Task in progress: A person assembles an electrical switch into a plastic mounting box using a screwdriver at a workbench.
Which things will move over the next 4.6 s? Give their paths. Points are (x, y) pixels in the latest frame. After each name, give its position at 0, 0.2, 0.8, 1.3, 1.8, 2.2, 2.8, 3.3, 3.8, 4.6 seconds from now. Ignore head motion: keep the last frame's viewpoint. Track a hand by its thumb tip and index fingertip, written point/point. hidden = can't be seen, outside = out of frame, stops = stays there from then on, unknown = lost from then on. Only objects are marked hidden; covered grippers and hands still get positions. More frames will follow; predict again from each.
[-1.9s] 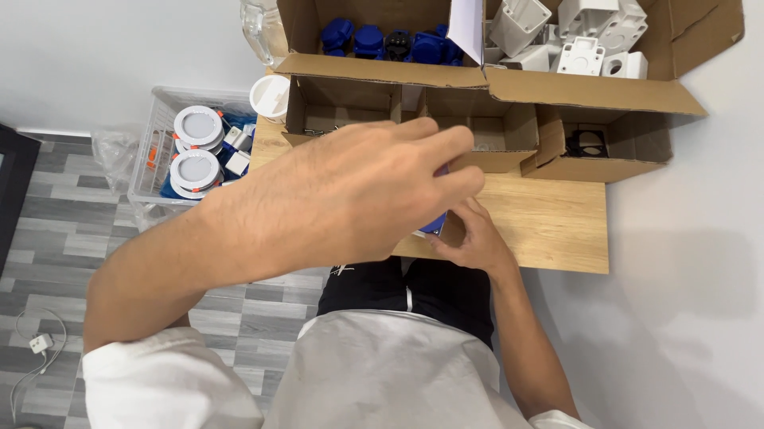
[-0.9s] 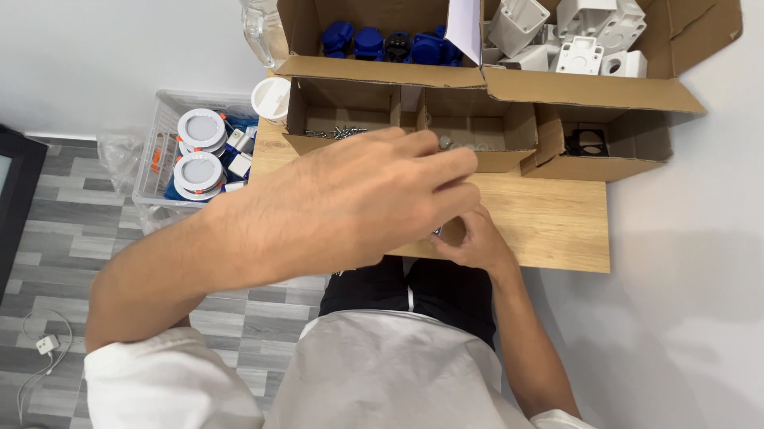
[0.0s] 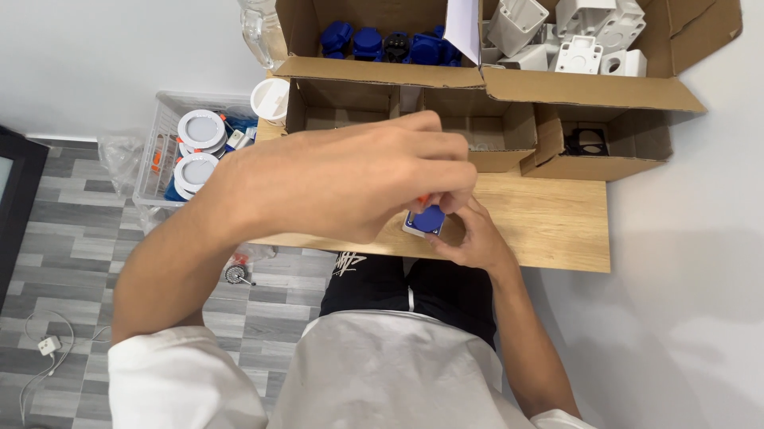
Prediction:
orange-handled screwdriver: hidden (412, 192) (413, 177) (420, 206) (449, 277) (424, 278) (368, 213) (360, 207) (351, 157) (351, 157)
white mounting box with blue socket cover: (425, 220) (425, 220) (424, 219) (427, 217) (427, 222) (425, 219) (432, 215) (435, 209) (433, 209) (476, 158)
left hand: (452, 252)/(426, 218) (398, 188)/(435, 203) (426, 181)/(453, 143) (410, 172)/(449, 133) (435, 220)/(454, 143) (410, 213)/(406, 139) (364, 193)/(383, 180) (367, 200)/(377, 189) (370, 203)/(377, 187) (466, 181)/(470, 100)
right hand: (428, 235)/(430, 210) (429, 236)/(426, 202) (428, 235)/(423, 197) (429, 235)/(423, 201) (425, 236)/(424, 206) (427, 237)/(420, 203) (419, 237)/(440, 189) (426, 232)/(456, 180) (427, 236)/(451, 187) (465, 206)/(492, 144)

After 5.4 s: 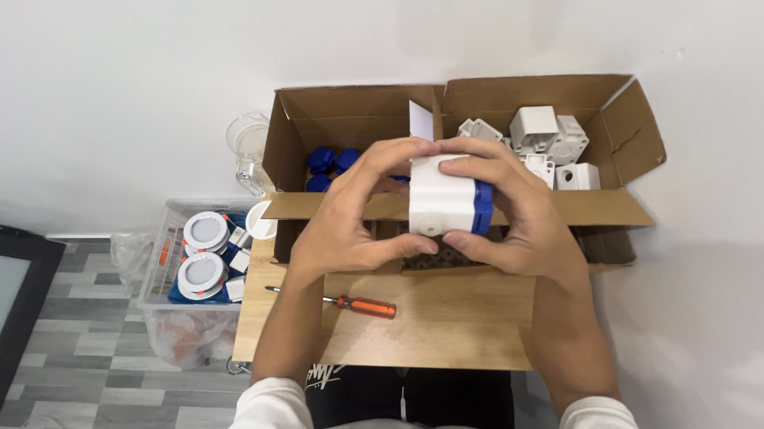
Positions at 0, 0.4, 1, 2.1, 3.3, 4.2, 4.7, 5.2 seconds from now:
white mounting box with blue socket cover: (449, 195) (451, 196) (429, 196) (435, 199) (412, 208) (134, 195) (225, 262) hidden
left hand: (437, 246)/(426, 148) (438, 249)/(422, 143) (412, 240)/(399, 172) (411, 238)/(410, 170) (416, 255)/(409, 158) (145, 245)/(92, 161) (211, 249)/(210, 259) (233, 257)/(210, 259)
right hand: (445, 232)/(444, 170) (444, 240)/(466, 162) (453, 236)/(467, 140) (430, 238)/(452, 149) (421, 235)/(428, 208) unknown

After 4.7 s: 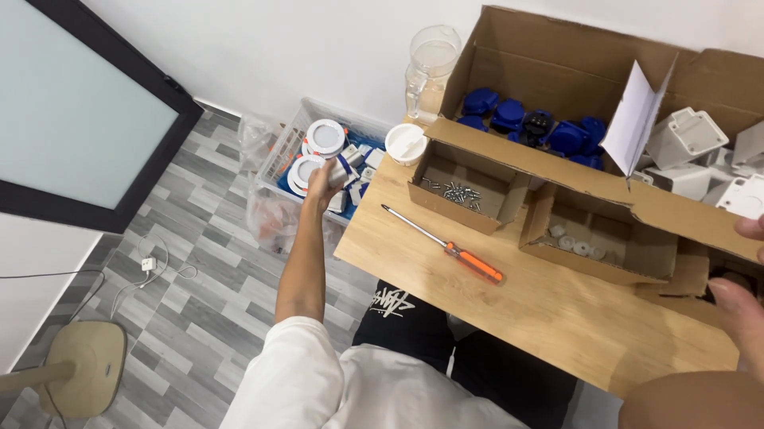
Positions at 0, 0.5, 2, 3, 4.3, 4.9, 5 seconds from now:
blue socket with black back: hidden hidden (572, 88) (550, 339) (548, 324) (551, 318) (551, 318)
left hand: (336, 154)/(328, 164) (346, 170)/(326, 164) (565, 114)/(591, 83) (553, 360)/(571, 333) (552, 348)/(565, 315) (528, 356)/(550, 344) (533, 353)/(551, 349)

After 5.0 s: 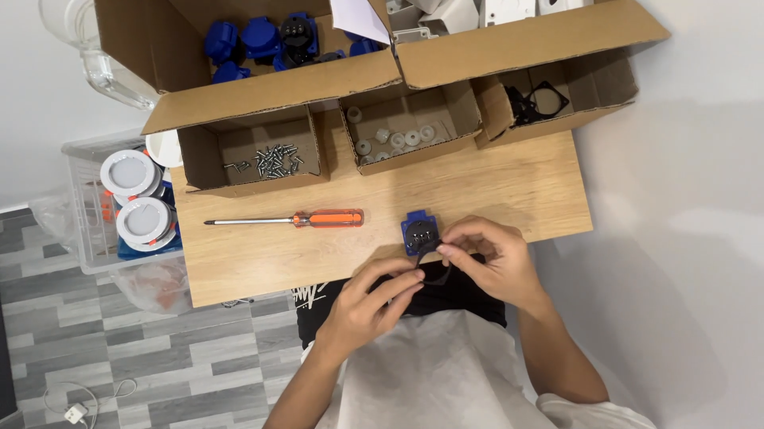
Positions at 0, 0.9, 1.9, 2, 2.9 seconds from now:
black rubber gasket: (432, 263) (421, 229) (421, 228) (421, 228) (422, 235)
left hand: (417, 281)/(425, 271) (407, 239)/(415, 235) (410, 241)/(418, 235) (410, 242)/(417, 235) (400, 257)/(408, 253)
right hand: (443, 249)/(442, 240) (438, 242)/(432, 235) (437, 240)/(429, 231) (435, 239)/(429, 230) (451, 252)/(441, 249)

